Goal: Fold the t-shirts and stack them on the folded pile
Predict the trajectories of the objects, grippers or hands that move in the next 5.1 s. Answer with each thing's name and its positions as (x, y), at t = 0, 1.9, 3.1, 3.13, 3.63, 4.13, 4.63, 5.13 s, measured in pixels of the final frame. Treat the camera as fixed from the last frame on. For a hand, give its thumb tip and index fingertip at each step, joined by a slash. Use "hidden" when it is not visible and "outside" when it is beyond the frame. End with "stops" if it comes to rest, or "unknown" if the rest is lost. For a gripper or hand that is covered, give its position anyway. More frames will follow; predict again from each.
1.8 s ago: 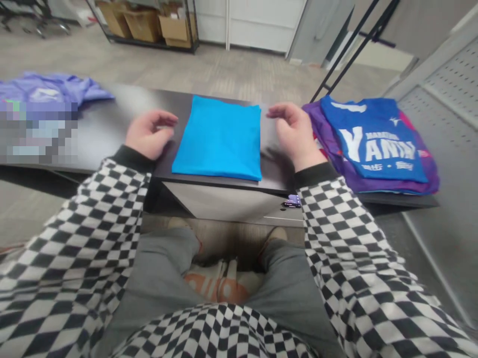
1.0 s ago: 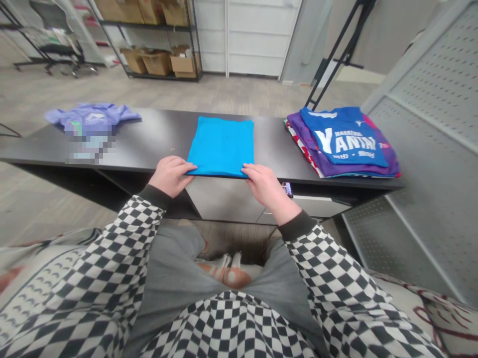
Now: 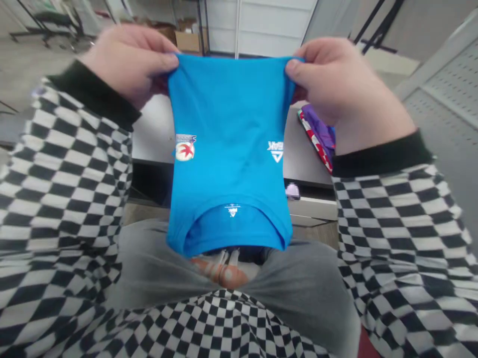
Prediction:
turquoise t-shirt: (230, 149) (205, 138) (234, 143) (235, 143) (234, 147) (297, 208) outside (366, 139)
left hand: (177, 64)/(181, 59) (185, 157)/(171, 137) (223, 170)/(220, 166) (222, 172)/(221, 165) (186, 166)/(196, 157) unknown
right hand: (282, 59)/(279, 76) (211, 269)/(205, 263) (236, 179)/(233, 160) (239, 178)/(235, 160) (269, 175)/(258, 166) outside unknown

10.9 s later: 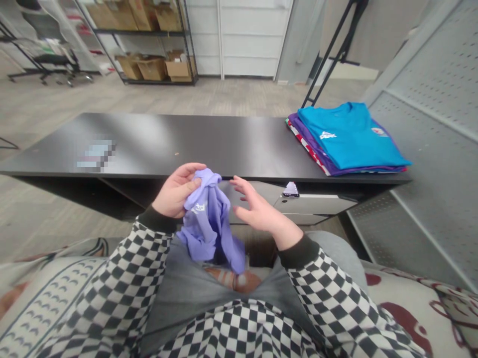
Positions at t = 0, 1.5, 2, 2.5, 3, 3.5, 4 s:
lavender t-shirt: (209, 219) (227, 204) (221, 208) (214, 163) (205, 157) stops
left hand: (213, 185)/(212, 173) (166, 187)/(169, 189) unknown
right hand: (231, 215)/(224, 190) (289, 188)/(293, 197) (289, 193)/(298, 207) (256, 135)/(259, 127) (271, 148)/(274, 142) (261, 148)/(258, 139) (269, 144)/(266, 139)

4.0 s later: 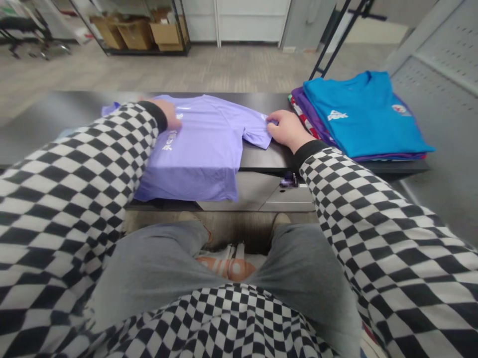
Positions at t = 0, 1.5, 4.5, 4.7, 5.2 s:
lavender t-shirt: (193, 147) (181, 139) (201, 147) stops
left hand: (201, 111)/(182, 118) (265, 137)/(262, 118) (224, 107)/(216, 99) (232, 116)/(226, 104) (243, 111)/(224, 105)

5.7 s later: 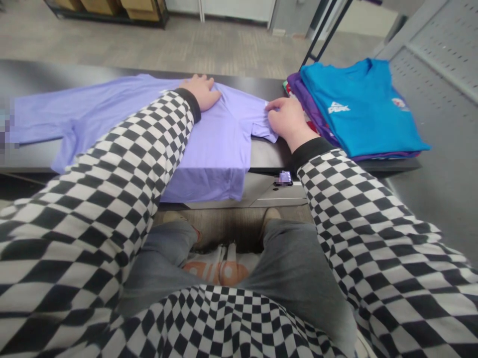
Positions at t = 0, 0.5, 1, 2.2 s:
lavender t-shirt: (190, 139) (190, 137) (184, 139) (163, 144)
left hand: (221, 94)/(210, 82) (219, 79)/(213, 57) (223, 73)/(215, 43) (85, 155)/(86, 145)
right hand: (266, 113)/(261, 110) (266, 114)/(263, 109) (276, 112)/(267, 105) (230, 174)/(231, 149)

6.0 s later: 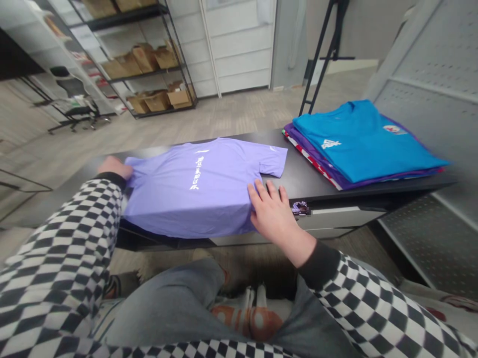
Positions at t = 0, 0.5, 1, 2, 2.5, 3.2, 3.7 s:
lavender t-shirt: (196, 187) (197, 187) (199, 185) (193, 170) (187, 172) (185, 179) (186, 179)
right hand: (256, 211)/(249, 186) (248, 217)/(237, 197) (247, 218)/(236, 197) (246, 216)/(235, 197) (246, 220)/(235, 197) stops

